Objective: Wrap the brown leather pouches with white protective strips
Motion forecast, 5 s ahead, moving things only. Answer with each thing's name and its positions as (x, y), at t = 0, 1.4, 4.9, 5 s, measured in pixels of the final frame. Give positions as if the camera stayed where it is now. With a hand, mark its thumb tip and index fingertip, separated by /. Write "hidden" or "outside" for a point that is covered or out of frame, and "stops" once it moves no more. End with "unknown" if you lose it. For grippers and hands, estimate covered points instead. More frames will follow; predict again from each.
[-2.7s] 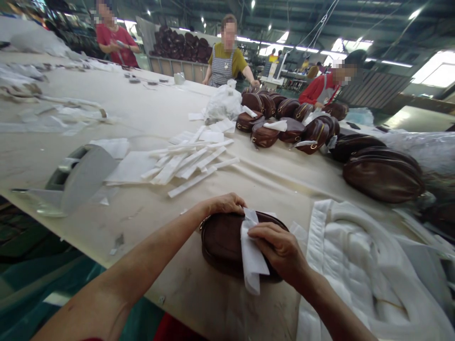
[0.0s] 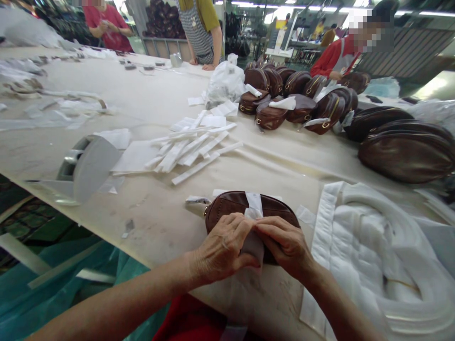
left hand: (258, 264)/(259, 229) (257, 269)/(259, 239) (247, 258)/(260, 235) (241, 262)/(260, 237)
right hand: (262, 234)/(251, 231) (262, 259)/(251, 243) unknown

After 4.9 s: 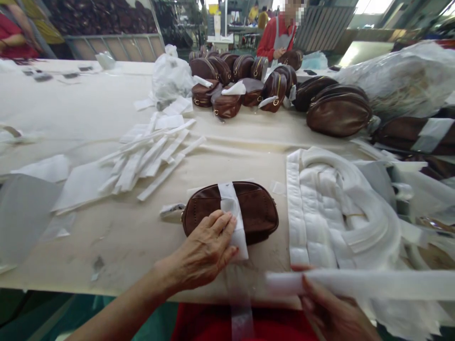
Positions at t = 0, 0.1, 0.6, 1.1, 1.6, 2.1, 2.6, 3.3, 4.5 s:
long folded white protective strip: hidden (309, 257) (271, 247) (348, 189) (229, 270) (229, 252) (226, 248) (279, 261) (258, 229)
left hand: (232, 247)/(238, 222) (227, 253)/(239, 223) (220, 243)/(238, 220) (223, 234)/(238, 219) (229, 233)/(236, 221) (224, 233)/(234, 222) (224, 234)/(234, 223) (219, 233)/(236, 218) (223, 236)/(237, 218)

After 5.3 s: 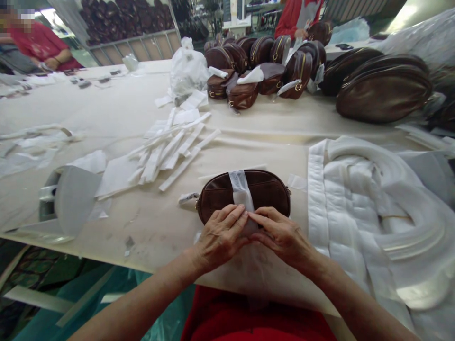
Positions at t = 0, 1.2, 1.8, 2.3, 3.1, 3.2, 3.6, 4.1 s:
brown oval leather pouch: (244, 199) (242, 196) (242, 196) (238, 197) stops
white protective wrapping band: (240, 186) (255, 257) (255, 246) (243, 203) (233, 184) stops
left hand: (248, 236)/(247, 214) (245, 225)/(248, 212) (242, 224)/(247, 211) (244, 234)/(247, 221) (244, 209)/(243, 203) (244, 207)/(244, 200) (242, 206)/(244, 198) (243, 208)/(243, 189)
right hand: (254, 232)/(245, 214) (277, 282)/(259, 281) (279, 281)/(260, 283) (243, 189)/(236, 200) (236, 187)/(239, 192) (236, 186)/(240, 192) (236, 178)/(239, 184) (238, 177)/(240, 184)

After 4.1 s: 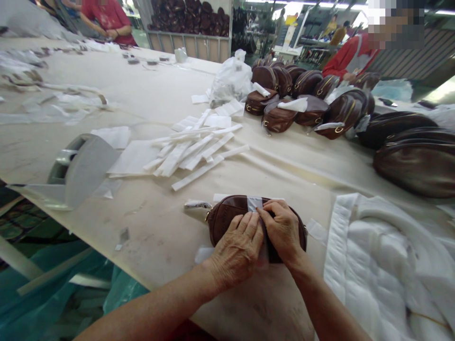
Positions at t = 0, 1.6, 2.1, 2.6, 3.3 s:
right hand: (262, 207)/(261, 214) outside outside (359, 285)/(355, 280) (254, 199)/(254, 197)

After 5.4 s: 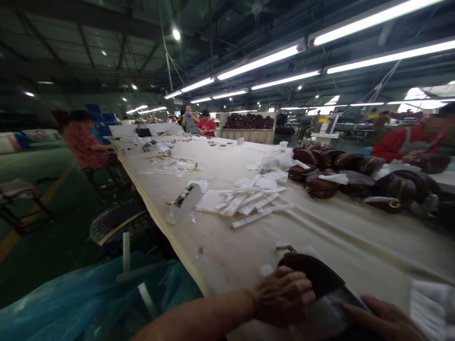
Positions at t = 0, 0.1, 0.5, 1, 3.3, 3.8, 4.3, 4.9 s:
brown oval leather pouch: (327, 298) (357, 325) (327, 286) (319, 289) hidden hidden hidden hidden
white protective wrapping band: (328, 313) (339, 318) (366, 313) (383, 307) hidden hidden hidden hidden
brown oval leather pouch: outside outside outside outside outside outside outside (348, 254)
left hand: (310, 322)/(312, 296) (301, 297)/(303, 274) (277, 273)/(280, 257) (297, 260)/(299, 238) unknown

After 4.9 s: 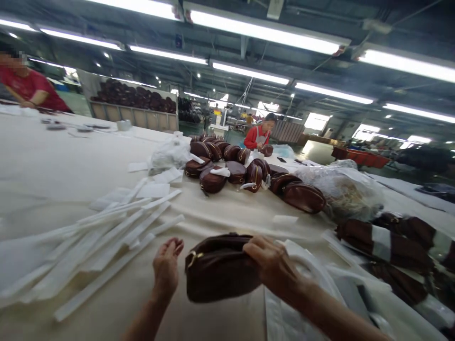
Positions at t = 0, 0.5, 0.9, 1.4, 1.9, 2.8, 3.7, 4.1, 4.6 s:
brown oval leather pouch: (224, 269) (216, 289) (216, 289) (216, 289) (216, 289) (209, 305) (198, 321) (209, 314) (270, 125)
brown oval leather pouch: (213, 179) (213, 179) (212, 180) (222, 197) (226, 223) stops
left hand: (176, 240)/(181, 238) (162, 269)/(166, 259) (166, 271)/(168, 259) (162, 269)/(165, 258) (161, 271)/(164, 261) (205, 316)/(202, 304) outside outside/(151, 332) unknown
right hand: (245, 257)/(243, 261) (204, 198)/(205, 195) (205, 187)/(207, 182) (233, 196)/(232, 196) (238, 236)/(238, 238) (217, 309)/(219, 295) outside/(202, 297) (218, 315)/(214, 302) (275, 130)/(273, 132)

